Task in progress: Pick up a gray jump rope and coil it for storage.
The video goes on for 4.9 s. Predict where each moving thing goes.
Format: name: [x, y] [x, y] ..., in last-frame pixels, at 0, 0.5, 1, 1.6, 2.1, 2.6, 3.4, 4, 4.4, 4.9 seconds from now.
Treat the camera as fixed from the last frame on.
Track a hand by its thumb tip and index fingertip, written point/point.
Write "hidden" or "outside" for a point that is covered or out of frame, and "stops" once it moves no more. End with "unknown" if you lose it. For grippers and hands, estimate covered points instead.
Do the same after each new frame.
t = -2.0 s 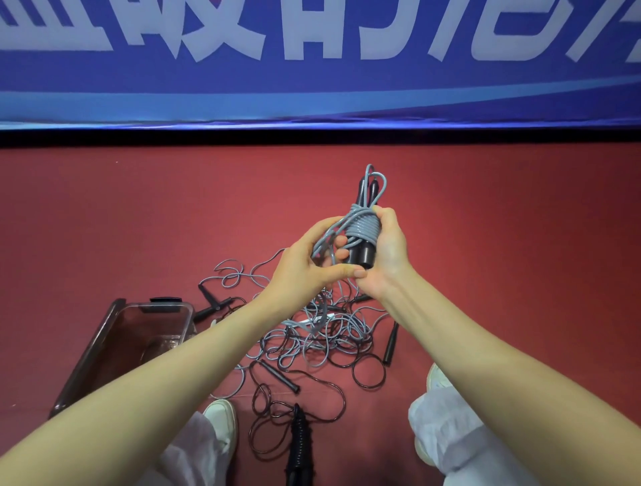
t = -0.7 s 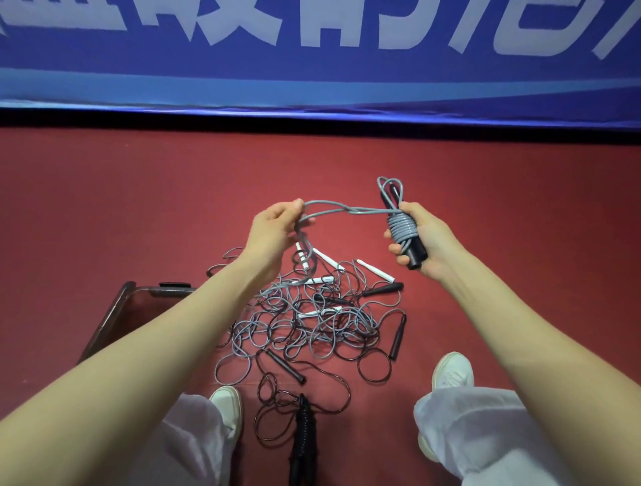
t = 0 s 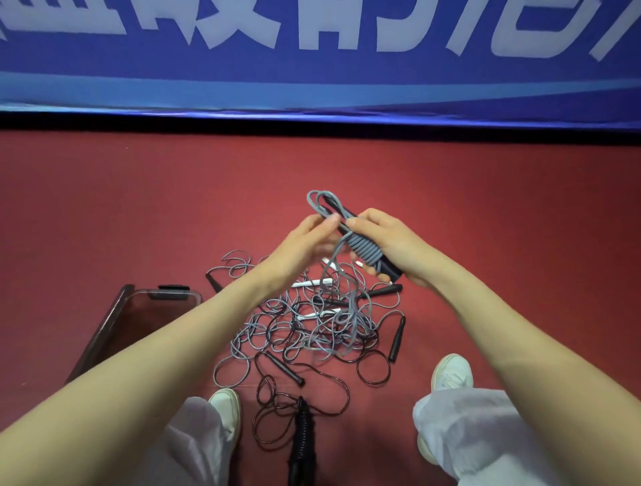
gray jump rope with black handles: [361, 243] [394, 229] [375, 240] [378, 235] [383, 274] [376, 300] [375, 223] [378, 242] [382, 253] [378, 299]
left hand: [340, 221]/[344, 221] [327, 252]/[329, 264] [344, 241]/[334, 243] [341, 251]/[346, 252] [335, 270]/[350, 255] [338, 283]/[322, 283] [353, 210]/[362, 227] [345, 233]/[347, 232] [353, 249]/[344, 266] [331, 267]/[340, 260]
right hand: [344, 221]/[351, 231] [378, 197]/[367, 227] [361, 245]/[362, 239] [371, 202]/[366, 217] [359, 249]/[355, 272] [344, 288]/[357, 300] [360, 226]/[360, 189] [366, 214]/[362, 202] [366, 214]/[366, 229] [344, 282]/[347, 279]

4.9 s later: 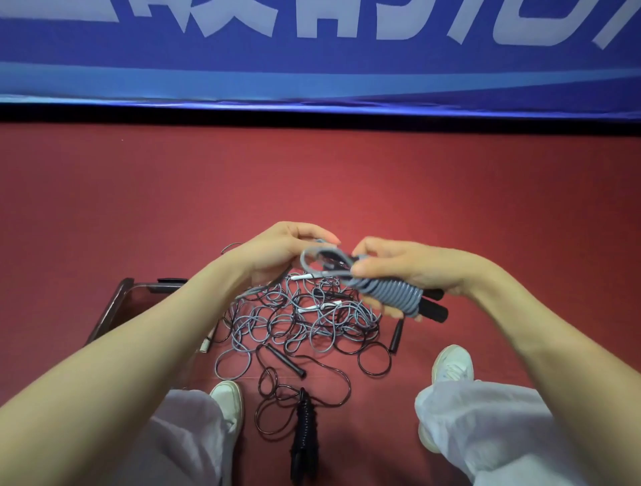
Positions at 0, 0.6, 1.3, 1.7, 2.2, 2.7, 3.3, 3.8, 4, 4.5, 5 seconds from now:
gray jump rope with black handles: [383, 291] [388, 216] [381, 305] [371, 257] [384, 225] [384, 266] [376, 253] [348, 236] [346, 243] [327, 253] [332, 244]
left hand: [334, 259]/[343, 251] [346, 233]/[357, 241] [331, 284]/[335, 282] [363, 259]/[365, 259] [346, 225]/[350, 227] [338, 249]/[339, 243] [349, 223]/[340, 213] [343, 185]/[373, 198] [340, 192]/[368, 213] [353, 210]/[346, 235] [353, 213]/[349, 191]
right hand: [348, 273]/[351, 270] [367, 215]/[371, 204] [337, 290]/[362, 294] [349, 258]/[368, 255] [366, 195]/[371, 192] [357, 238]/[349, 243] [350, 230]/[344, 216] [346, 198]/[340, 183] [337, 198]/[326, 194] [350, 218]/[343, 212] [372, 180]/[364, 168]

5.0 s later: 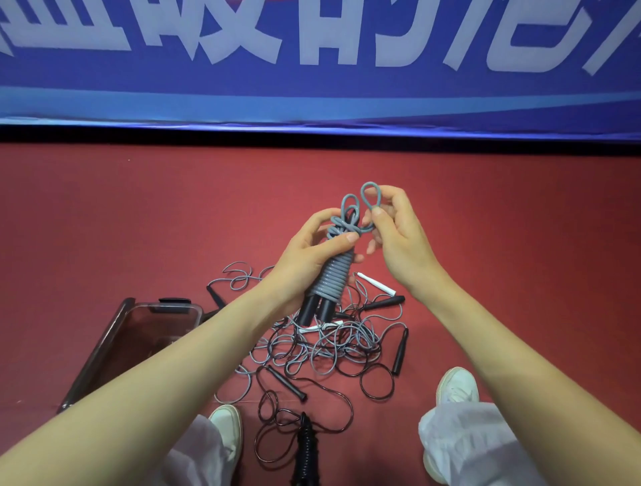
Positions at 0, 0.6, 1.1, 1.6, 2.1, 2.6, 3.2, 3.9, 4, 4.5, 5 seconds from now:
gray jump rope with black handles: [335, 269] [336, 275] [327, 273] [326, 277] [325, 278] [326, 282] [327, 291] [355, 289] [353, 290] [323, 253] [340, 236]
left hand: [355, 238]/[350, 216] [355, 245]/[356, 219] [351, 240]/[356, 218] [346, 241]/[359, 218] [349, 242]/[353, 229] [358, 253]/[343, 226] [369, 277]/[341, 242] [379, 256]/[374, 255] [376, 260]/[368, 255] [317, 212]/[321, 229] [345, 206]/[341, 209]
right hand: [373, 206]/[366, 195] [366, 213]/[362, 184] [365, 228]/[351, 212] [355, 233]/[358, 230] [358, 235]/[365, 231] [360, 239]/[366, 226] [350, 228]/[357, 247] [403, 201]/[405, 203] [401, 197]/[397, 199] [339, 231]/[322, 234] [417, 207]/[371, 232]

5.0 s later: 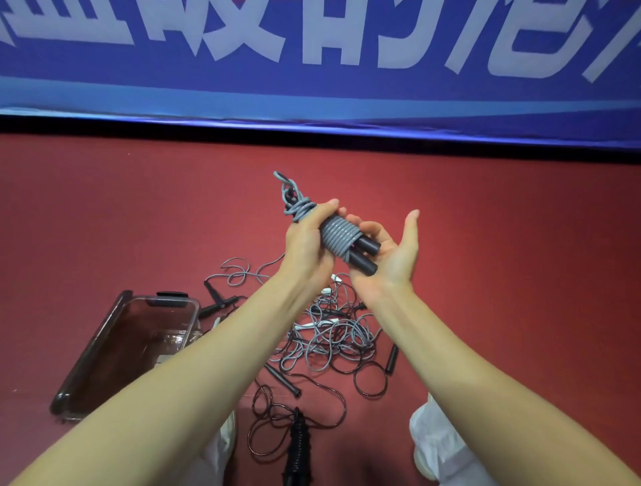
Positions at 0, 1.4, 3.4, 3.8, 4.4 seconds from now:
gray jump rope with black handles: [337, 233] [347, 227] hidden [317, 337] [325, 455]
left hand: [343, 204]/[338, 206] [327, 192]/[341, 197] unknown
right hand: [413, 206]/[366, 229] [424, 190]/[373, 225] unknown

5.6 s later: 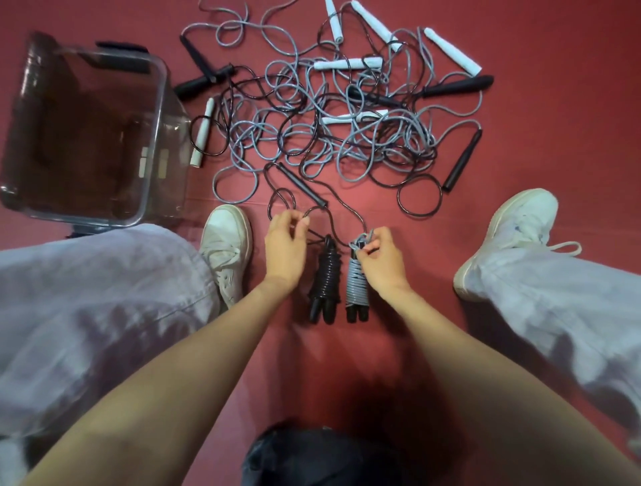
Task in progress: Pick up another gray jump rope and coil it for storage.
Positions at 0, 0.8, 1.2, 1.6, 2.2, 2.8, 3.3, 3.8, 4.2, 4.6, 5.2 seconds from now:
gray jump rope with black handles: hidden hidden hidden [343, 120] outside [378, 67] [397, 43] [389, 15] [395, 21] [379, 101] [397, 105]
left hand: [303, 220]/[304, 223] [318, 215]/[320, 219] [329, 180]/[333, 166] [335, 112]/[333, 112] [294, 4]/[298, 0] [292, 151]/[291, 150] [320, 180]/[311, 183] [367, 73]/[367, 95] [341, 128]/[333, 127] [369, 75]/[369, 80] [396, 37]/[393, 33]
right hand: [361, 253]/[368, 244] [353, 257]/[352, 251] [394, 163]/[387, 151] [371, 124]/[369, 100] [416, 60]/outside [497, 53]/[499, 28] outside [370, 120]/[377, 38] outside/[463, 9] [389, 100]/[377, 103] [410, 96]/[409, 98]

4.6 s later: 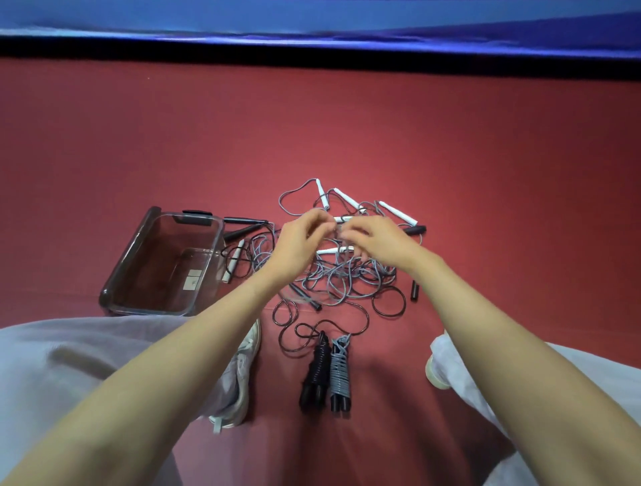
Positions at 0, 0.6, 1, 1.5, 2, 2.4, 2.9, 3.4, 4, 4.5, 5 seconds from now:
gray jump rope with black handles: [338, 236] [345, 238] [349, 247] [363, 215] [363, 212] [365, 235] [344, 199] [343, 243] [314, 244] [298, 271] [300, 279]
left hand: [332, 227]/[332, 228] [340, 214]/[340, 212] [339, 236]/[344, 240] [313, 281]/[315, 285] [360, 247]/[356, 254] [365, 234]/[365, 235] [324, 217]/[324, 233] [348, 267]/[350, 264] [330, 256]/[325, 262] [273, 255]/[274, 261] [279, 269]/[259, 274]
right hand: [342, 236]/[338, 238] [350, 235]/[350, 235] [362, 244]/[351, 208] [412, 161]/[403, 165] [409, 164]/[402, 167] [370, 231]/[363, 214] [379, 184]/[381, 199] [373, 193]/[367, 199] [342, 236]/[340, 228] [338, 287]/[332, 278] [334, 292]/[334, 294]

